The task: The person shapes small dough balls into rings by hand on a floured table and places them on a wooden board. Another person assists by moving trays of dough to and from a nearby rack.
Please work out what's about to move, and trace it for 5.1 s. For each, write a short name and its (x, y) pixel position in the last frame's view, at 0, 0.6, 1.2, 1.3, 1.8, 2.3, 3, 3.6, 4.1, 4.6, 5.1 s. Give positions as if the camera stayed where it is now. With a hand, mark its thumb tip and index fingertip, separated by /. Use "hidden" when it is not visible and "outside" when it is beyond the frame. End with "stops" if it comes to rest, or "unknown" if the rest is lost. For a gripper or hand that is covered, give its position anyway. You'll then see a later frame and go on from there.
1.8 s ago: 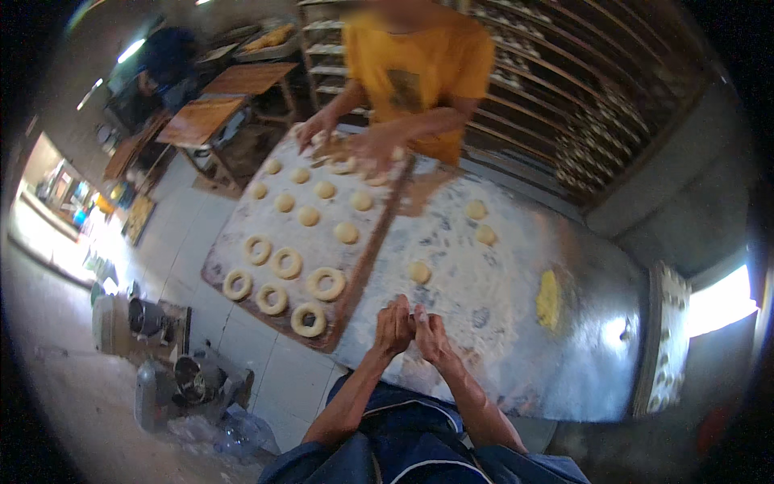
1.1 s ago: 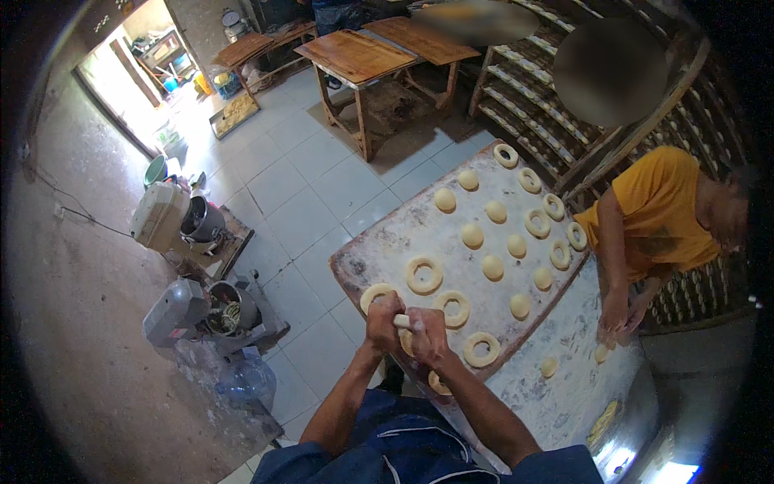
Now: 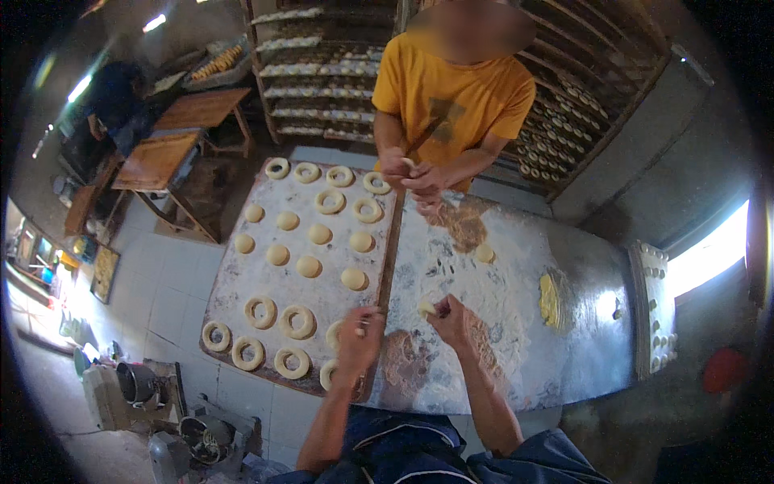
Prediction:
dough piece shaped into a ring: (428, 309) (460, 353) (433, 343) (419, 340) (326, 327) (246, 317) (228, 298) (236, 303) stops
dough piece shaped into a ring: (353, 280) (353, 280) (353, 280) (353, 280) (353, 280) (353, 280) (352, 276) (463, 318) (479, 327) (475, 340) (450, 335)
dough piece shaped into a ring: (308, 266) (308, 266) (308, 266) (308, 266) (308, 266) (308, 266) (308, 266) (402, 298) (449, 325) stops
left hand: (374, 322)/(366, 310) (457, 357)/(449, 337) (415, 330)/(416, 337) (403, 325)/(404, 333) (312, 312)/(314, 321) (240, 309)/(244, 319) (236, 286)/(228, 276) (406, 300)/(397, 285) (476, 330)/(473, 323) (465, 341)/(465, 328) (447, 318)/(442, 328)
right hand: (431, 316)/(440, 308) (470, 351)/(461, 329) (434, 326)/(435, 350) (422, 324)/(419, 346) (329, 314)/(332, 331) (243, 312)/(249, 318) (353, 282)/(363, 265) (460, 317)/(466, 309) (480, 334)/(491, 318) (495, 324)/(478, 331) (457, 319)/(450, 339)

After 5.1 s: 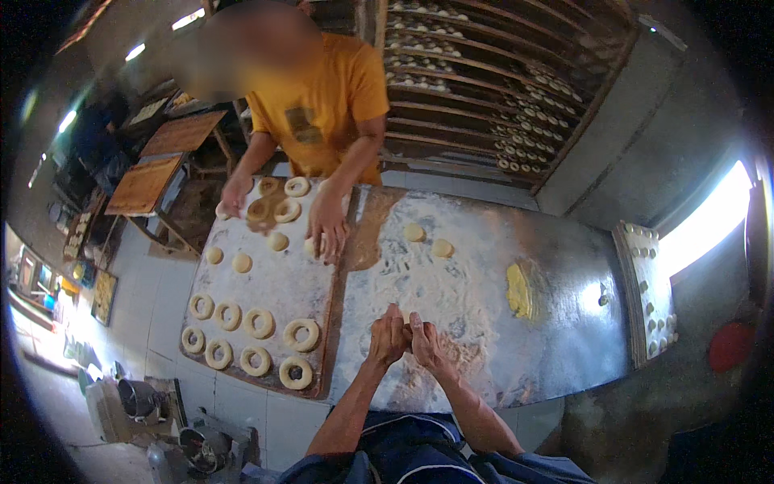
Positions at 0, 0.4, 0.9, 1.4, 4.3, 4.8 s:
dough piece shaped into a ring: (405, 332) (354, 322) (328, 313) (311, 290) stops
dough piece shaped into a ring: (403, 321) (403, 321) (403, 321) (403, 321) (284, 312) (272, 286)
left hand: (399, 314)/(397, 324) (343, 304)/(346, 311) (317, 288)/(318, 299) (304, 274)/(299, 275) (280, 293)/(284, 302) (266, 279)/(263, 281)
right hand: (411, 314)/(409, 336) (361, 307)/(363, 324) (333, 307)/(340, 322) (335, 303)/(350, 283) (299, 312)/(304, 311) (283, 283)/(293, 257)

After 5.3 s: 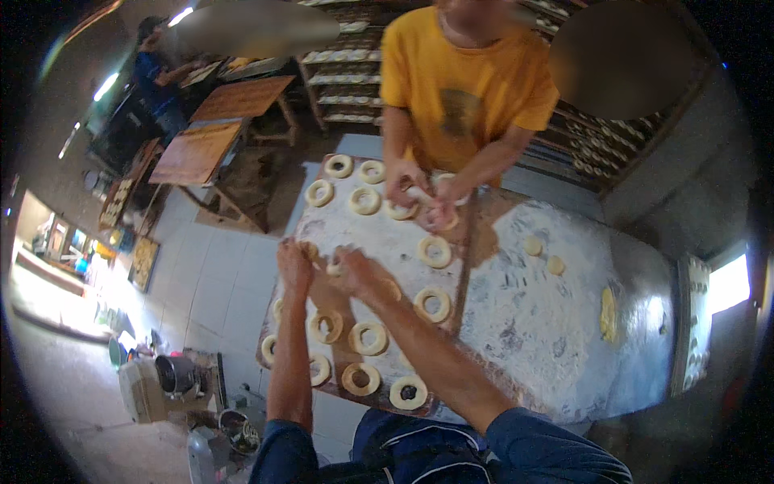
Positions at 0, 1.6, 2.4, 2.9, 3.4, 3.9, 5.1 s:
dough piece shaped into a ring: (337, 265) (552, 380) (496, 367) (414, 356) (340, 301) (333, 282) (333, 282)
dough piece shaped into a ring: (307, 250) (502, 340) (502, 340) (502, 340) (502, 340) (504, 339) (556, 364)
left hand: (300, 246)/(297, 243) (548, 363)/(541, 365) (484, 350)/(479, 357) (386, 334)/(400, 343) (300, 282)/(315, 296) (328, 272)/(322, 270) (553, 360)/(548, 345)
right hand: (329, 275)/(334, 259) (561, 360)/(542, 373) (507, 354)/(498, 367) (417, 349)/(419, 355) (343, 303)/(348, 293) (503, 339)/(510, 319) (555, 377)/(568, 340)

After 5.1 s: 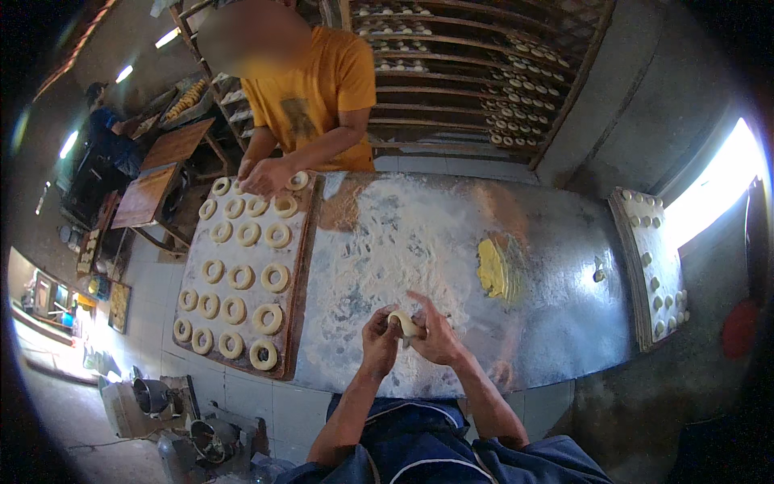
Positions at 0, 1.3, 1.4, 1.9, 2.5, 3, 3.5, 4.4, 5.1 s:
dough piece shaped into a ring: (405, 324) (352, 318) (335, 317) (259, 302) (250, 302) (233, 271) (233, 278) (257, 97) (257, 97)
left hand: (395, 318)/(394, 305) (310, 304)/(323, 316) (302, 308)/(303, 317) (211, 292)/(218, 299) (198, 283)/(200, 293) (188, 264)/(194, 272) (200, 266)/(195, 263) (216, 378)/(214, 375) (240, 378)/(240, 373)
right hand: (408, 339)/(414, 297) (341, 304)/(342, 324) (307, 306)/(318, 327) (225, 291)/(235, 302) (193, 286)/(213, 301) (191, 264)/(196, 241) (259, 339)/(258, 320) (414, 340)/(410, 325) (319, 378)/(312, 368)

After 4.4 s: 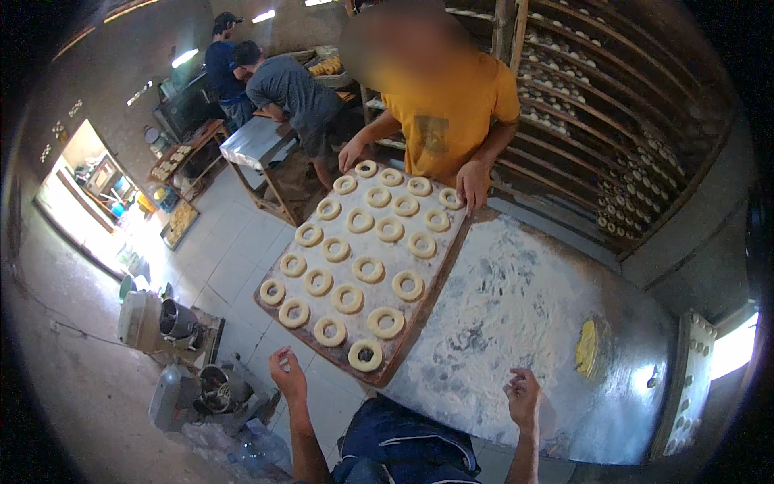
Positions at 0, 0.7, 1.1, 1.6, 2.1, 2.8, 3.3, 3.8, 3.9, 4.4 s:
dough piece shaped into a ring: hidden (370, 350) (368, 357) (507, 370) (515, 374) (517, 380) (507, 380) (453, 369) (430, 364) (370, 368)
pale dough ball: hidden (336, 338) (342, 345) (478, 367) stops
left hand: (289, 354)/(287, 349) (317, 364)/(318, 358) (343, 350)/(337, 334) (473, 370)/(478, 351) (511, 376)/(510, 370) (508, 372)/(508, 363) (509, 370)/(499, 376) (446, 350)/(442, 361) (423, 344)/(424, 355) (366, 351)/(366, 353)
right hand: (509, 388)/(512, 374) (407, 394)/(403, 381) (371, 362)/(373, 348) (507, 370)/(517, 363) (514, 379)/(530, 369) (533, 369)/(518, 370) (517, 366)/(497, 381) (453, 363)/(444, 365) (436, 360)/(429, 364) (373, 368)/(373, 365)

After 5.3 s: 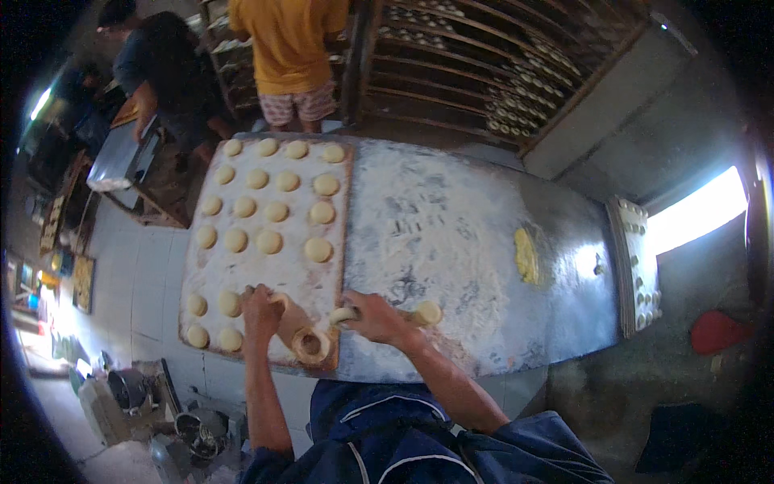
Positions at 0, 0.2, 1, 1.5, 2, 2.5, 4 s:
pale dough ball: (428, 313) (428, 313) (428, 313) (428, 313) (428, 313) (428, 313) (449, 313)
dough piece shaped into a ring: (343, 315) (446, 291) (475, 312) (447, 313) (412, 319) (367, 324) (318, 301)
pale dough ball: (277, 301) (311, 296) (429, 255) stops
left hand: (277, 306)/(270, 293) (322, 300)/(309, 285) (470, 315)/(463, 294) (435, 301)/(437, 307) (404, 304)/(397, 316) (359, 312)/(353, 317) (448, 314)/(447, 305)
right hand: (353, 321)/(352, 304) (440, 298)/(443, 286) (483, 305)/(474, 295) (458, 294)/(442, 308) (416, 305)/(406, 315) (368, 314)/(362, 311) (447, 320)/(458, 299)

